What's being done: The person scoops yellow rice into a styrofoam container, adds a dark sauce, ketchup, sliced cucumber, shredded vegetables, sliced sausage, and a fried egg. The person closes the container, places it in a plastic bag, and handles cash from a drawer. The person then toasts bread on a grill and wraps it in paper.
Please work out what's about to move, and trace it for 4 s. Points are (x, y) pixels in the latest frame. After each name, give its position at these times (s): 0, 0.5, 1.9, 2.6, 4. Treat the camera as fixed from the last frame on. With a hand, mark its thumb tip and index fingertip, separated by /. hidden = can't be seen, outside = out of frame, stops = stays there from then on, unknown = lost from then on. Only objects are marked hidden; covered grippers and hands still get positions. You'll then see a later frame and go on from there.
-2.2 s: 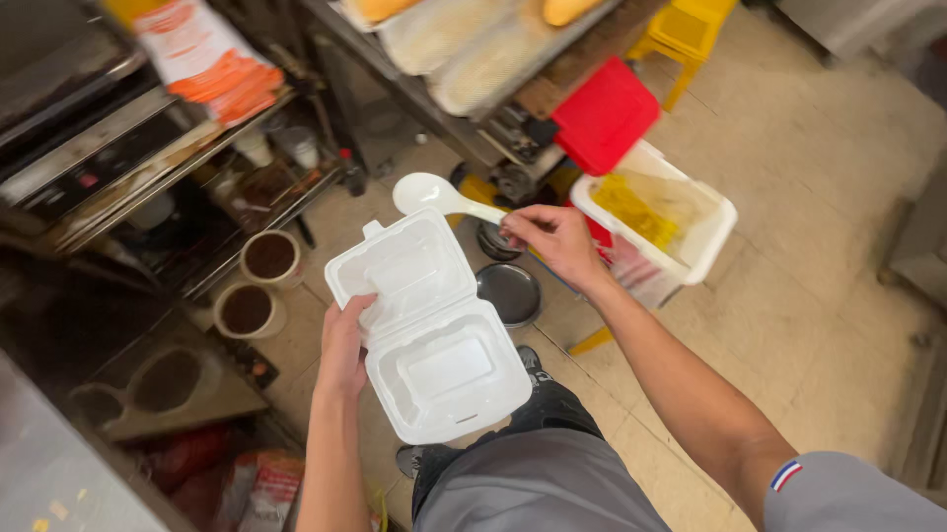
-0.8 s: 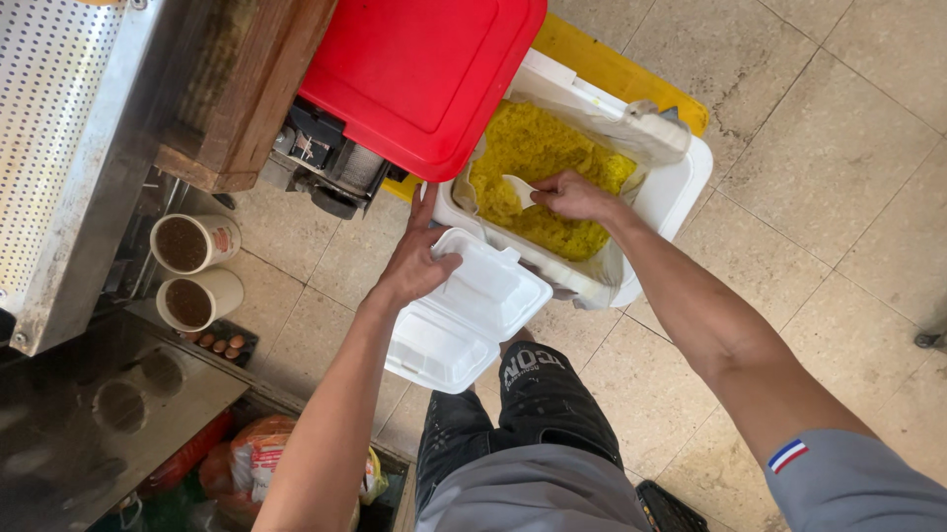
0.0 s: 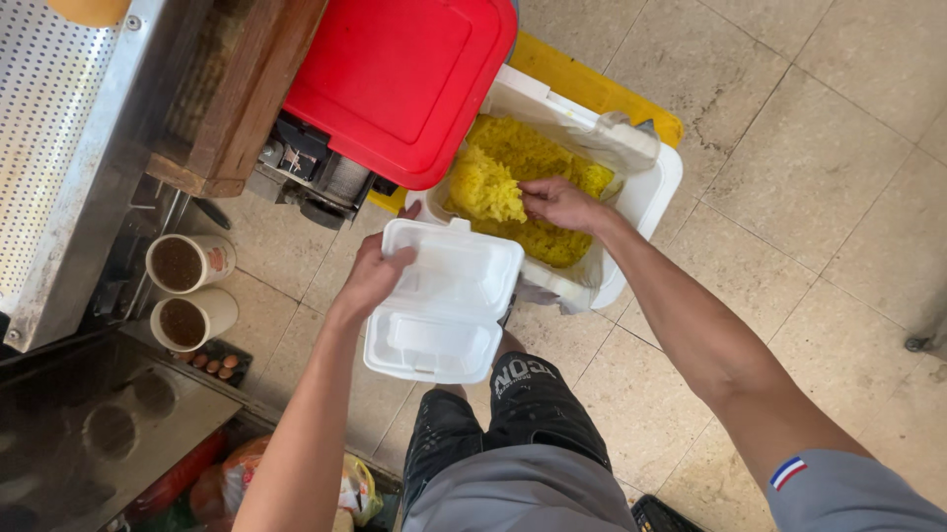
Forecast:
white styrofoam clamshell container: (441, 304) (536, 294) (486, 292) (462, 290) (553, 336)
white plastic rice paddle: (518, 192) (559, 240) (513, 137) (527, 143) (611, 315)
portion of yellow rice: (482, 186) (516, 246) (468, 253) (447, 250) (543, 277)
left hand: (410, 254)/(416, 214) (463, 213)/(499, 209) (409, 237)/(441, 229) (386, 229)/(419, 221) (478, 241)/(532, 234)
right hand: (527, 200)/(517, 194) (578, 258)/(560, 238) (521, 148)/(516, 140) (534, 155)/(526, 161) (651, 383)/(643, 325)

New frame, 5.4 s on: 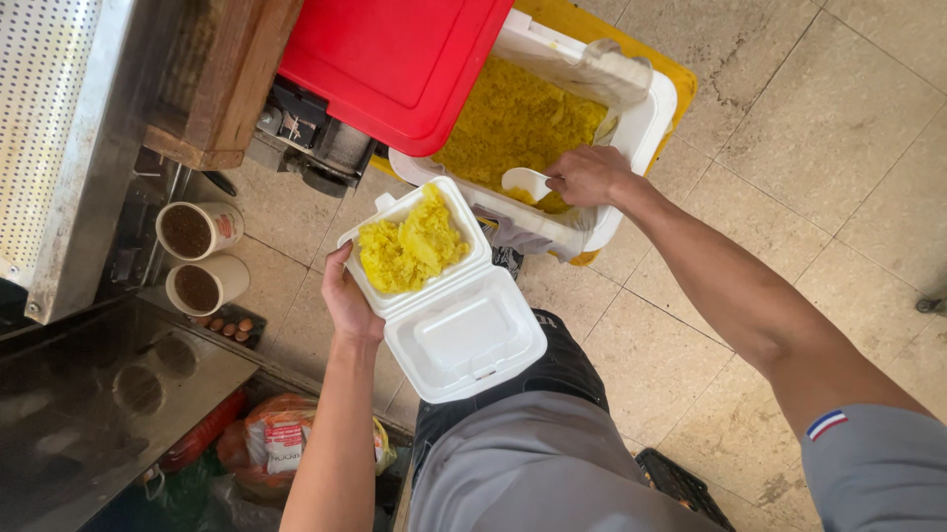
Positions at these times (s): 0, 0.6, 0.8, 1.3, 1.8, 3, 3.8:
white styrofoam clamshell container: (440, 291) (464, 248) (518, 229) (501, 229) (439, 273) (395, 372) outside
white plastic rice paddle: (533, 183) (548, 145) (549, 164) (615, 146) hidden hidden hidden
red plastic cooler lid: (397, 56) (397, 56) (397, 56) (397, 56) (518, 88) (583, 210) hidden
portion of yellow rice: (411, 244) (434, 206) (491, 183) (467, 176) (402, 223) (332, 332) outside
left hand: (345, 246)/(377, 227) (372, 209)/(409, 190) (427, 172)/(468, 155) (394, 176)/(441, 154) (328, 230)/(367, 208) (223, 377)/(277, 315) outside
right hand: (553, 185)/(547, 182) (575, 165)/(563, 153) (578, 192)/(573, 150) (627, 197)/(631, 161) (537, 85)/(543, 79) (515, 270)/(520, 228) outside

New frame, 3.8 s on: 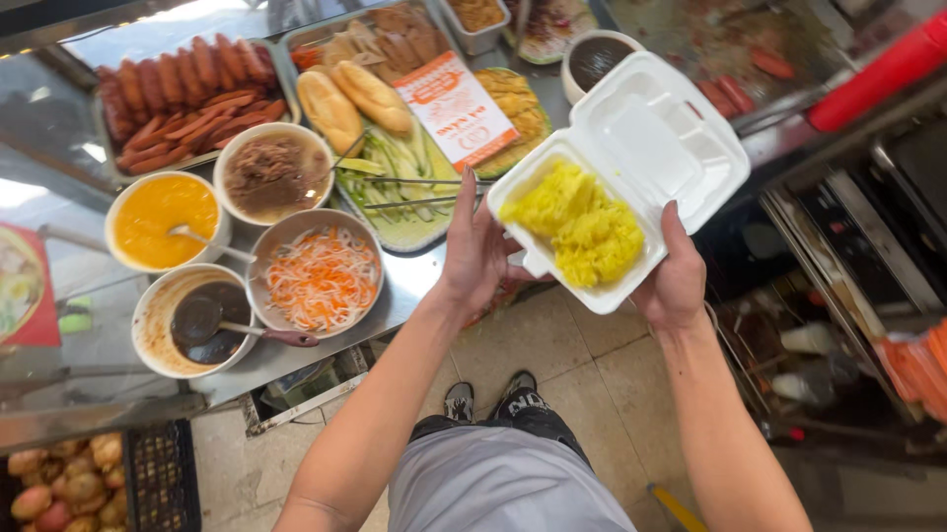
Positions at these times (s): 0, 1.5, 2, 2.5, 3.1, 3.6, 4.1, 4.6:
white styrofoam clamshell container: (617, 180) (136, 222) (144, 220) (145, 204) (101, 180) (105, 194) (94, 217) (239, 140)
portion of yellow rice: (577, 225) (203, 235) (203, 220) (201, 196) (178, 170) (176, 182) (164, 208) (295, 175)
long metal spoon: (334, 164) (275, 121) (285, 114) (223, 65) (177, 104) (172, 106) (235, 81) hidden
dollop of brown pâté: hidden hidden (263, 155) (189, 114) (146, 152) (174, 165) (153, 196) (297, 168)
left hand: (467, 177)/(530, 179) (97, 285)/(132, 235) (114, 277)/(135, 229) (123, 255)/(137, 214) (91, 243)/(105, 196) (87, 261)/(106, 214) (74, 289)/(91, 234) (175, 197)/(214, 157)
right hand: (672, 204)/(624, 183) (294, 118)/(301, 128) (301, 92)/(300, 114) (246, 40)/(242, 64) (235, 102)/(224, 103) (225, 96)/(225, 106) (257, 46)/(257, 66) (341, 143)/(344, 132)

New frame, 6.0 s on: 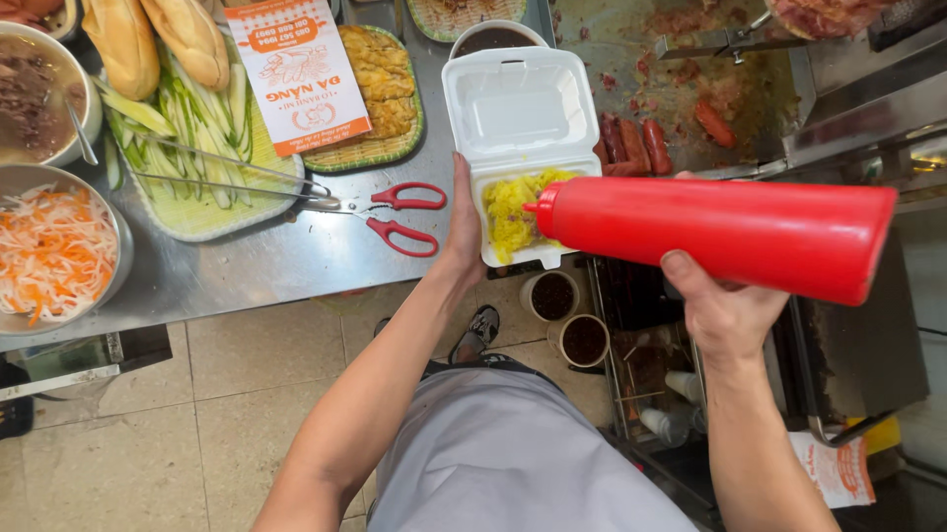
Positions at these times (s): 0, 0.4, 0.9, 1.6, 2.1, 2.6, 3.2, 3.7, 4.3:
white styrofoam clamshell container: (525, 155) (548, 168) (553, 169) (590, 144) (485, 120) (317, 181) (415, 195) (412, 184) (412, 184)
portion of yellow rice: (516, 210) (544, 226) (552, 230) (588, 197) (495, 179) (359, 231) (436, 238) (423, 229) (423, 229)
dollop of brown pâté: hidden (549, 218) (556, 222) (625, 186) (533, 164) (347, 233) (390, 253) hidden hidden
red squeeze bottle: (710, 229) (659, 264) (747, 274) (838, 236) (843, 193) (711, 224) stops
red-handled scissors: (370, 211) (370, 211) (370, 211) (370, 211) (370, 211) (418, 261) (491, 244) (383, 196) (317, 241)
left hand: (459, 161)/(526, 163) (460, 162)/(526, 164) (462, 157)/(523, 155) (538, 132)/(599, 131) (435, 127)/(496, 111) (213, 222)/(298, 175) (310, 207)/(354, 223) (197, 207)/(182, 208) (193, 215)/(184, 212)
right hand: (673, 260)/(746, 207) (688, 278)/(755, 231) (763, 292)/(851, 262) (890, 265)/(830, 239) (821, 206)/(727, 210) (422, 238)/(421, 209) (475, 298)/(490, 260) (369, 259)/(372, 203) (297, 257)/(299, 242)

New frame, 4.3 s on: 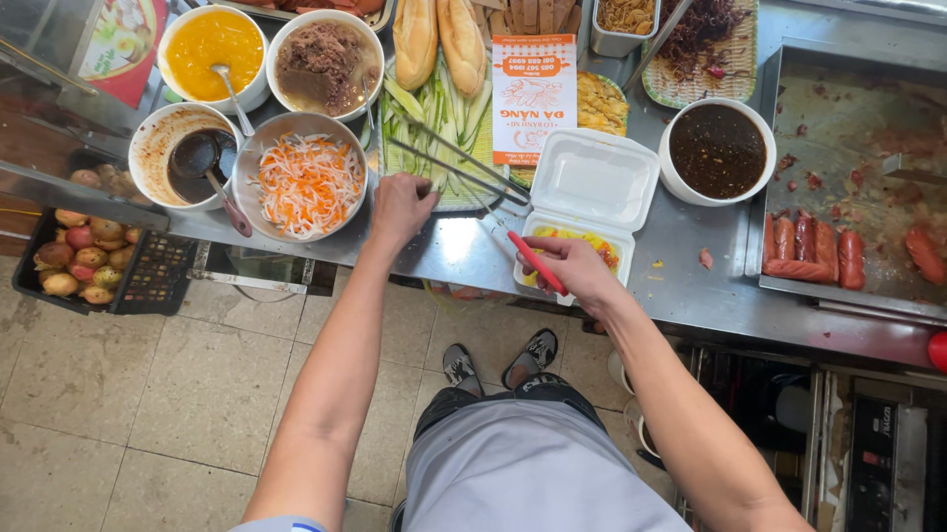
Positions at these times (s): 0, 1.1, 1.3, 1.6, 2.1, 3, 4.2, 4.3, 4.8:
white styrofoam clamshell container: (584, 217) (584, 217) (584, 217) (584, 217) (592, 224) (413, 165) (207, 201) (219, 199) (244, 167)
portion of yellow rice: (580, 251) (580, 251) (580, 251) (580, 251) (579, 268) (444, 225) (278, 224) (284, 214) (317, 194)
red-handled scissors: (521, 245) (631, 350) (633, 358) (625, 334) (695, 266) (679, 241) stops
cucumber slice: hidden (616, 273) (613, 250) (618, 266) (618, 266) (436, 213) (134, 263) (141, 247) hidden
long metal tongs: (459, 160) (459, 160) (459, 160) (459, 160) (459, 160) hidden (310, 135) (270, 123) (298, 198)
clump of shredded carrot and radish: hidden hidden hidden hidden hidden hidden (170, 158) (113, 149) (159, 243)
left hand: (437, 193)/(428, 189) (565, 260)/(566, 257) (570, 248)/(572, 245) (571, 260)/(564, 262) (550, 234)/(542, 256) (341, 227)/(388, 198) (98, 298)/(149, 242) (115, 290)/(163, 239) (127, 267)/(183, 210)
right hand: (523, 257)/(517, 243) (647, 364)/(617, 355) (657, 376)/(621, 363) (644, 359)/(617, 354) (695, 296)/(714, 274) (500, 182)/(497, 166) (332, 174)/(324, 133) (305, 173)/(288, 116) (319, 233)/(298, 184)

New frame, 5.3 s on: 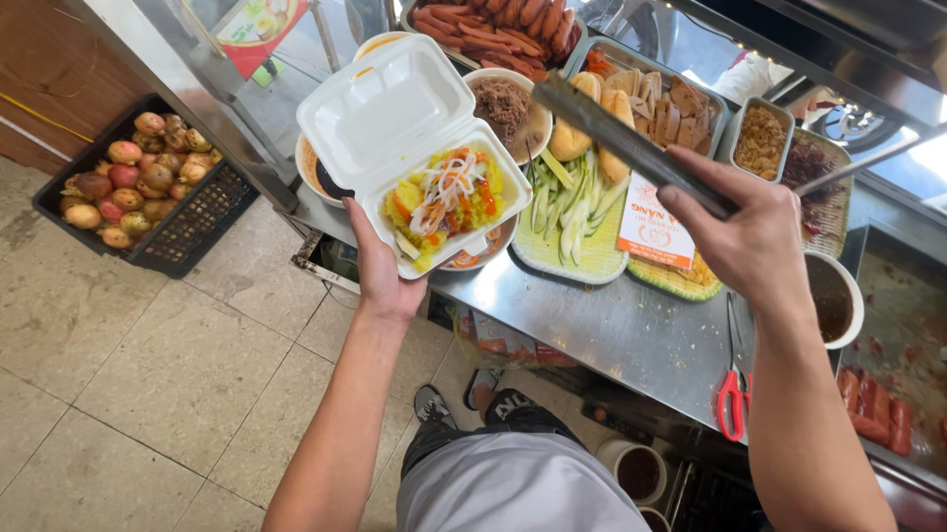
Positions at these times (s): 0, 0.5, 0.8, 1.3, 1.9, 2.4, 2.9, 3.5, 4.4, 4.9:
white styrofoam clamshell container: (414, 154) (432, 113) (443, 105) (440, 104) (489, 108) (558, 165) (647, 184) (618, 171) (556, 170) (549, 173)
portion of yellow rice: (445, 202) (465, 153) (473, 144) (471, 145) (510, 155) (570, 214) (653, 233) (629, 218) (566, 215) (558, 221)
red-handled scissors: (732, 377) (732, 377) (732, 377) (732, 377) (732, 377) (732, 377) (732, 377) (798, 395) (639, 198) (643, 201)
long metal tongs: (633, 148) (532, 44) (534, 52) (536, 36) (614, 102) (749, 179) (690, 344) (680, 341) stops
clump of shredded carrot and radish: (447, 192) (458, 153) (465, 147) (464, 146) (504, 160) (572, 199) (652, 215) (635, 200) (586, 192) (544, 232)
bunch of sausage strips: hidden hidden hidden (494, 33) (525, 119) (566, 210) (649, 231) (638, 216) (580, 211) (570, 221)
left hand: (348, 200)/(394, 168) (375, 171)/(406, 142) (385, 159)/(414, 135) (384, 159)/(412, 138) (449, 128)/(466, 128) (530, 187)/(540, 182) (620, 222)/(613, 198) (611, 209)/(602, 190) (558, 201)/(562, 188) (550, 205)/(558, 193)
right hand: (662, 200)/(677, 159) (564, 60)/(554, 39) (568, 63)/(556, 49) (560, 51)/(552, 35) (669, 112)/(647, 80) (810, 240)/(804, 189) (707, 380)/(724, 362) (814, 408)/(836, 394) (727, 158)/(737, 139) (716, 172)/(705, 147)

